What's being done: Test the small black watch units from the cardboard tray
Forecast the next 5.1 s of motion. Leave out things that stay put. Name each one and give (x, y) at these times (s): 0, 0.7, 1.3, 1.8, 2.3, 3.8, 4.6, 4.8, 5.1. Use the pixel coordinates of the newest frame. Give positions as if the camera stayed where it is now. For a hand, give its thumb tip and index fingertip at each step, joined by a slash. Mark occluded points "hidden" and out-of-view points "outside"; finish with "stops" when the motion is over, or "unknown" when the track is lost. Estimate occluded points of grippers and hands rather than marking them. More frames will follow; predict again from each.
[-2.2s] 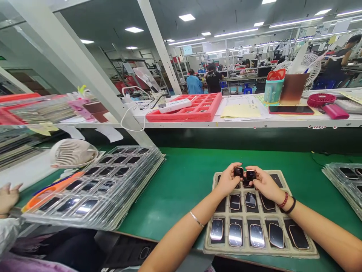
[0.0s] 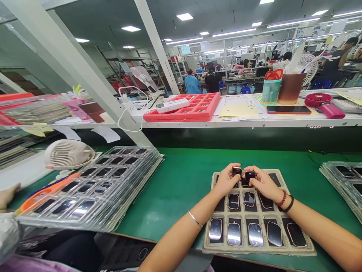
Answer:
small black smartwatch unit: (237, 172) (237, 170) (239, 167) (239, 168) (240, 172) (237, 171) (234, 178) (234, 184) (234, 184)
small black smartwatch unit: (250, 175) (249, 174) (250, 168) (250, 168) (249, 171) (252, 172) (276, 177) (276, 179) (277, 180)
left hand: (240, 176)/(241, 166) (239, 177)/(240, 163) (238, 168)/(237, 158) (239, 169)/(239, 160) (242, 173)/(240, 163) (242, 176)/(242, 167) (234, 177)/(238, 176) (223, 193)/(227, 196) (229, 198)/(230, 195)
right hand: (250, 181)/(244, 171) (250, 182)/(244, 169) (251, 171)/(248, 162) (251, 171)/(249, 162) (249, 173)/(247, 166) (250, 177)/(246, 167) (276, 170)/(272, 171) (274, 172)/(274, 177) (252, 193)/(255, 195)

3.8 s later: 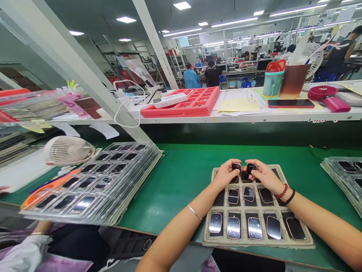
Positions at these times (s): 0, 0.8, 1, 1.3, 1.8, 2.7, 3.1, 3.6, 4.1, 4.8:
small black smartwatch unit: (236, 167) (232, 174) (233, 180) (233, 180) (233, 180) (233, 180) (233, 180) hidden hidden hidden
small black smartwatch unit: (251, 168) (275, 172) (275, 175) (275, 176) (275, 176) hidden hidden hidden hidden hidden
small black smartwatch unit: (233, 196) (233, 196) (233, 196) (233, 196) (239, 169) (240, 168) (240, 165) (240, 170) stops
small black smartwatch unit: (249, 194) (249, 194) (249, 194) (249, 194) (248, 198) (249, 169) (252, 166) (254, 170) stops
left hand: (241, 172)/(241, 163) (233, 174)/(237, 172) (221, 190)/(226, 192) (228, 194)/(229, 191) (244, 173)/(244, 168) (240, 168)/(239, 156) (241, 171)/(242, 159) (242, 171)/(243, 166) stops
right hand: (249, 173)/(245, 163) (275, 166)/(271, 167) (273, 168)/(273, 172) (251, 189)/(254, 191) (249, 200)/(249, 196) (250, 171)/(247, 163) (253, 169)/(248, 159) (252, 171)/(247, 166) stops

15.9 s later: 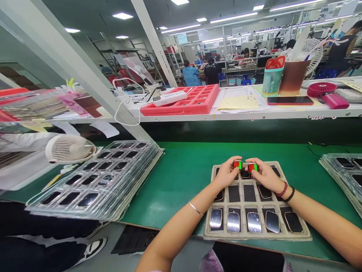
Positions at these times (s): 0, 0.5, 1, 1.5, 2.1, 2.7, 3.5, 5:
small black smartwatch unit: (238, 165) (238, 165) (238, 168) (239, 166) (239, 166) (240, 165) (237, 165) (230, 155)
small black smartwatch unit: (253, 167) (254, 168) (253, 169) (254, 168) (254, 167) (254, 167) (252, 166) (261, 156)
left hand: (240, 169)/(242, 158) (240, 168)/(243, 161) (241, 166)/(242, 164) (240, 168)/(244, 162) (240, 168)/(244, 161) (240, 170)/(243, 159) (241, 168)/(242, 160) (224, 151)/(237, 155)
right hand: (252, 172)/(246, 161) (251, 171)/(246, 165) (251, 170)/(247, 168) (251, 169)/(246, 166) (250, 171)/(247, 167) (251, 171)/(247, 165) (252, 169)/(247, 160) (264, 150)/(251, 159)

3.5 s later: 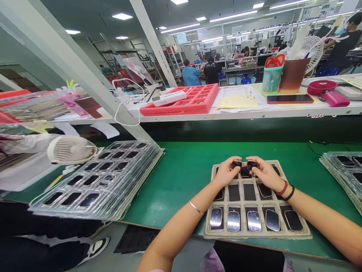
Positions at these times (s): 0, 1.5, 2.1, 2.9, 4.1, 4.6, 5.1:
small black smartwatch unit: (237, 165) (229, 155) (232, 156) (239, 165) stops
small black smartwatch unit: (252, 165) (260, 156) (258, 156) (253, 166) stops
left hand: (240, 168)/(242, 160) (223, 151)/(237, 155) (228, 152)/(238, 156) (241, 171)/(243, 159) stops
right hand: (251, 169)/(246, 160) (263, 150)/(250, 159) (262, 151)/(251, 158) (250, 171)/(247, 162) stops

